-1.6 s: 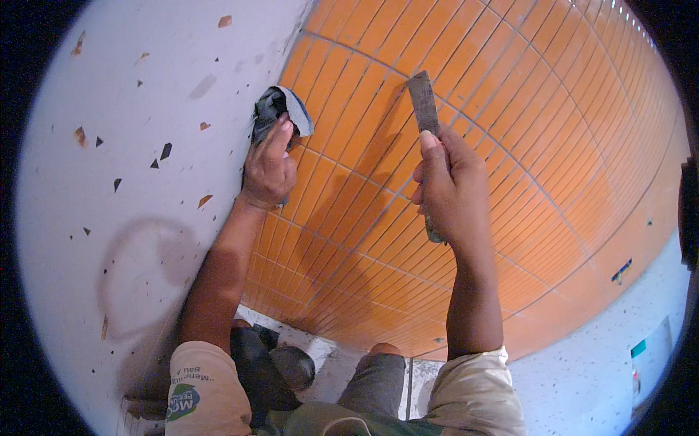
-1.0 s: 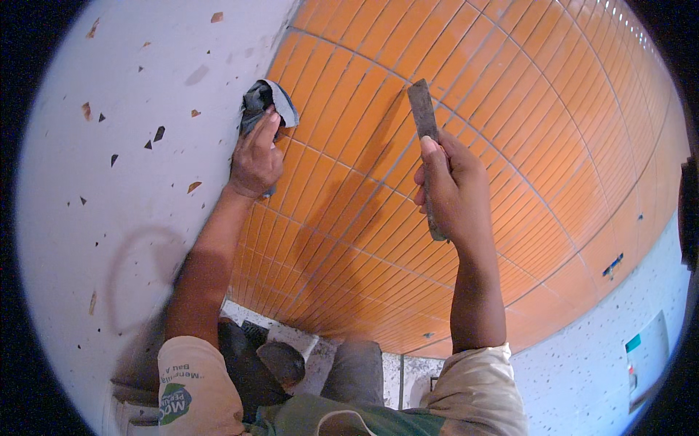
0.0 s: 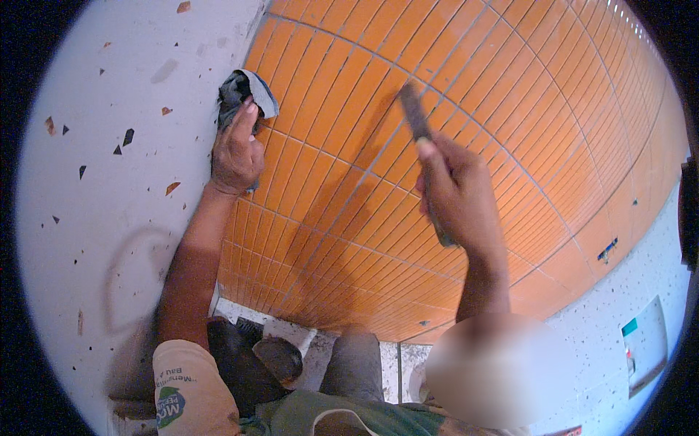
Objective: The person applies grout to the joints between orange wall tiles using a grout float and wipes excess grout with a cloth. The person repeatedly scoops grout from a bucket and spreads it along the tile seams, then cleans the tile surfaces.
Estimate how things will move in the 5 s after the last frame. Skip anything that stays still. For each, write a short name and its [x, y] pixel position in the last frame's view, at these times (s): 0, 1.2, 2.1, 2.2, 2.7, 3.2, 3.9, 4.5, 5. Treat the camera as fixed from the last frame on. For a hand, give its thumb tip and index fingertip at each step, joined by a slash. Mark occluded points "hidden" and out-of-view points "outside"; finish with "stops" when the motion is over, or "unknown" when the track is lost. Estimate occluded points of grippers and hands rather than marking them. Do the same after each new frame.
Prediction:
metal putty knife: [428, 159] [451, 142] [434, 133] [417, 155] [419, 123] [409, 132] [401, 117] [391, 123] [375, 107]
right hand: [421, 154]/[416, 152] [448, 119]/[438, 132] [425, 112]/[421, 130] [408, 138]/[410, 159] [406, 101]/[410, 127] [401, 110]/[396, 128] [395, 86]/[400, 116] [378, 102]/[382, 128] [363, 85]/[363, 99]

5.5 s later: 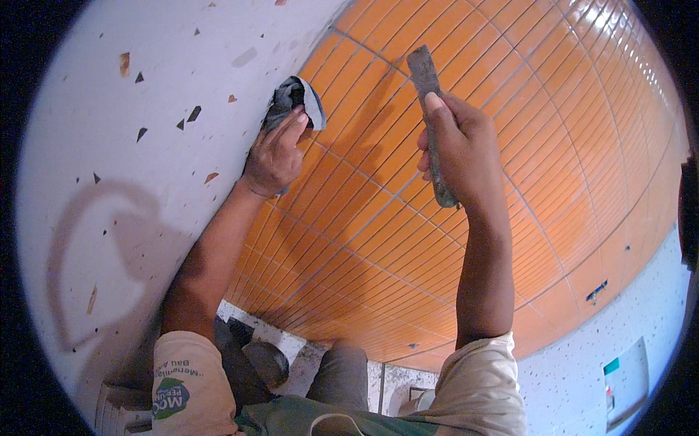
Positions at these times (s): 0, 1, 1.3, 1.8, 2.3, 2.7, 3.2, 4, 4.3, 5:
metal putty knife: [435, 123] [410, 113] [408, 119] [393, 115] [358, 149] [370, 113] [360, 139] [336, 142] [332, 136] [378, 126]
gray cloth rag: [292, 111] [295, 109] [297, 111] [297, 109] [289, 113] [260, 205] [255, 218] stops
left hand: [291, 139]/[301, 118] [295, 140]/[303, 117] [294, 140]/[305, 118] [296, 141]/[304, 117] [289, 144]/[298, 121] [273, 221]/[266, 194] [272, 235]/[266, 205] stops
right hand: [434, 94]/[425, 121] [403, 87]/[396, 104] [397, 94]/[399, 113] [388, 90]/[385, 118] [354, 121]/[359, 138] [367, 89]/[364, 105] [353, 118]/[350, 138] [329, 113]/[330, 130] [328, 106]/[328, 125] [377, 108]/[374, 107]

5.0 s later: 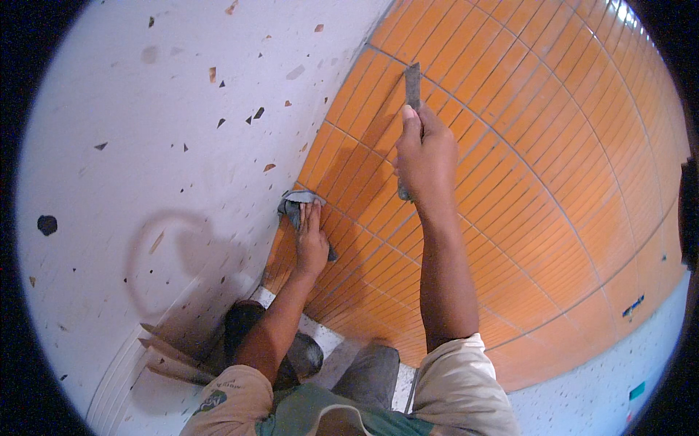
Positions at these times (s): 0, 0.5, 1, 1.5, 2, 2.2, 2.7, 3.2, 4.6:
metal putty knife: [411, 129] [414, 148] [413, 150] [435, 148] [438, 176] [451, 160] [467, 231] [512, 289] [534, 342]
gray cloth rag: [303, 213] [302, 212] [301, 214] [301, 212] [300, 212] [300, 212] [309, 197] [405, 49] [567, 240]
left hand: [318, 230]/[315, 201] [317, 231]/[314, 200] [315, 231]/[314, 201] [315, 230]/[314, 200] [313, 229]/[312, 198] [313, 229]/[312, 199] [325, 213]/[326, 186] [452, 27]/outside [578, 251]/[595, 242]
right hand: [408, 112]/[407, 112] [410, 129]/[405, 140] [412, 134]/[409, 142] [437, 133]/[430, 138] [435, 161]/[427, 162] [454, 145]/[448, 140] [469, 218]/[457, 222] [516, 291]/[502, 293] [533, 348]/[524, 340]

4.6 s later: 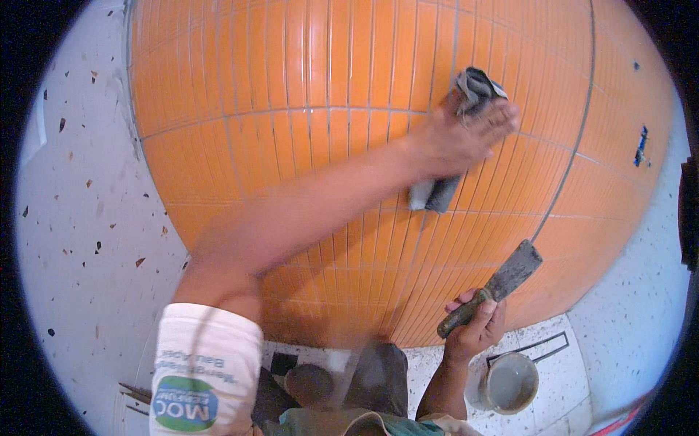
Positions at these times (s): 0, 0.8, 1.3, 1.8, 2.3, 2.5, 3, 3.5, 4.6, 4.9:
metal putty knife: [494, 289] [391, 255] [341, 173] [349, 181] [340, 165] [346, 166] [343, 222] [324, 166] [305, 165] [308, 225]
gray cloth rag: [459, 133] [206, 278] [292, 374] [295, 371] stops
left hand: [488, 135]/[503, 106] [206, 273]/[195, 259] [284, 359]/[284, 354] [287, 356]/[287, 352] [287, 357]/[287, 353] [288, 357]/[288, 353] stops
right hand: [493, 300]/[479, 292] [392, 263]/[393, 239] [330, 166]/[339, 150] [332, 169]/[344, 163] [318, 143]/[333, 146] [325, 150]/[342, 154] [325, 199]/[341, 201] [306, 153]/[319, 148] [286, 151]/[303, 143] [286, 196]/[310, 203]

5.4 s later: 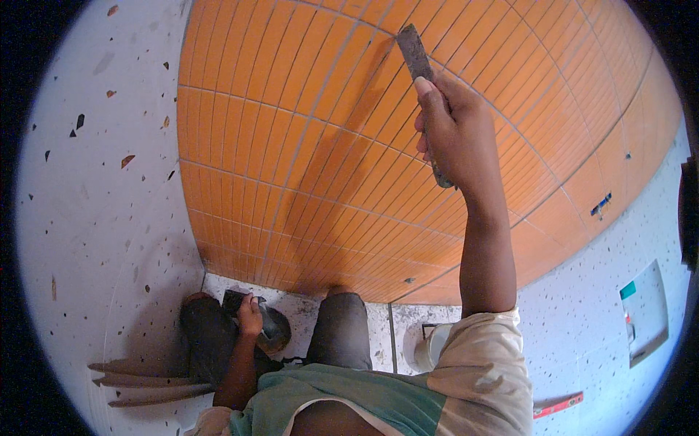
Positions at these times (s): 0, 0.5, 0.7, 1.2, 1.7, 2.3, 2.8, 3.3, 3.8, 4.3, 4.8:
metal putty knife: [427, 102] [412, 138] [418, 98] [355, 191] [408, 94] [360, 187] [365, 140] [362, 116] [369, 103] [382, 105] [404, 166]
gray cloth rag: [258, 314] [260, 316] [260, 316] [258, 319] [258, 315] [260, 315] [259, 315] [253, 311] [253, 311] [254, 313] [252, 294]
left hand: [254, 299]/[251, 294] [257, 301]/[254, 296] [256, 300]/[253, 295] [257, 302]/[254, 298] [256, 301]/[254, 296] [257, 301]/[254, 297] [255, 299]/[252, 295] [252, 298]/[250, 294] [250, 299]/[248, 295] [251, 299]/[249, 295] [225, 283]/[235, 277]
right hand: [426, 82]/[419, 83] [403, 123]/[400, 124] [413, 77]/[407, 75] [354, 169]/[353, 169] [402, 76]/[399, 74] [360, 163]/[361, 150] [370, 113]/[370, 106] [360, 107]/[366, 88] [369, 96]/[377, 76] [376, 97]/[382, 80] [406, 160]/[400, 141]

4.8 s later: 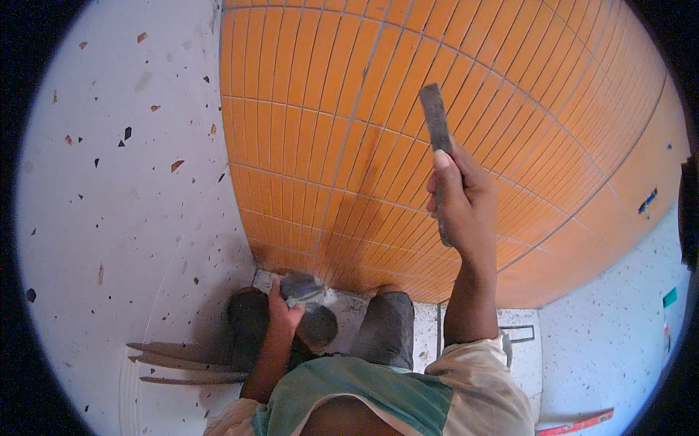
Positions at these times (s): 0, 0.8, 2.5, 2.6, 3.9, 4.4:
metal putty knife: [441, 161] [526, 225] [496, 228] [496, 229] [488, 233] [389, 274]
gray cloth rag: [299, 290] [394, 197] [364, 114] [368, 101] [255, 124] [257, 255]
left hand: [274, 279]/[284, 273] [374, 213]/[391, 198] [360, 120]/[372, 104] [363, 107]/[378, 90] [239, 114]/[232, 97] [243, 251]/[234, 249]
right hand: [441, 156]/[436, 137] [532, 228]/[520, 220] [498, 233]/[486, 234] [498, 233]/[486, 234] [489, 239]/[478, 234] [386, 279]/[384, 271]

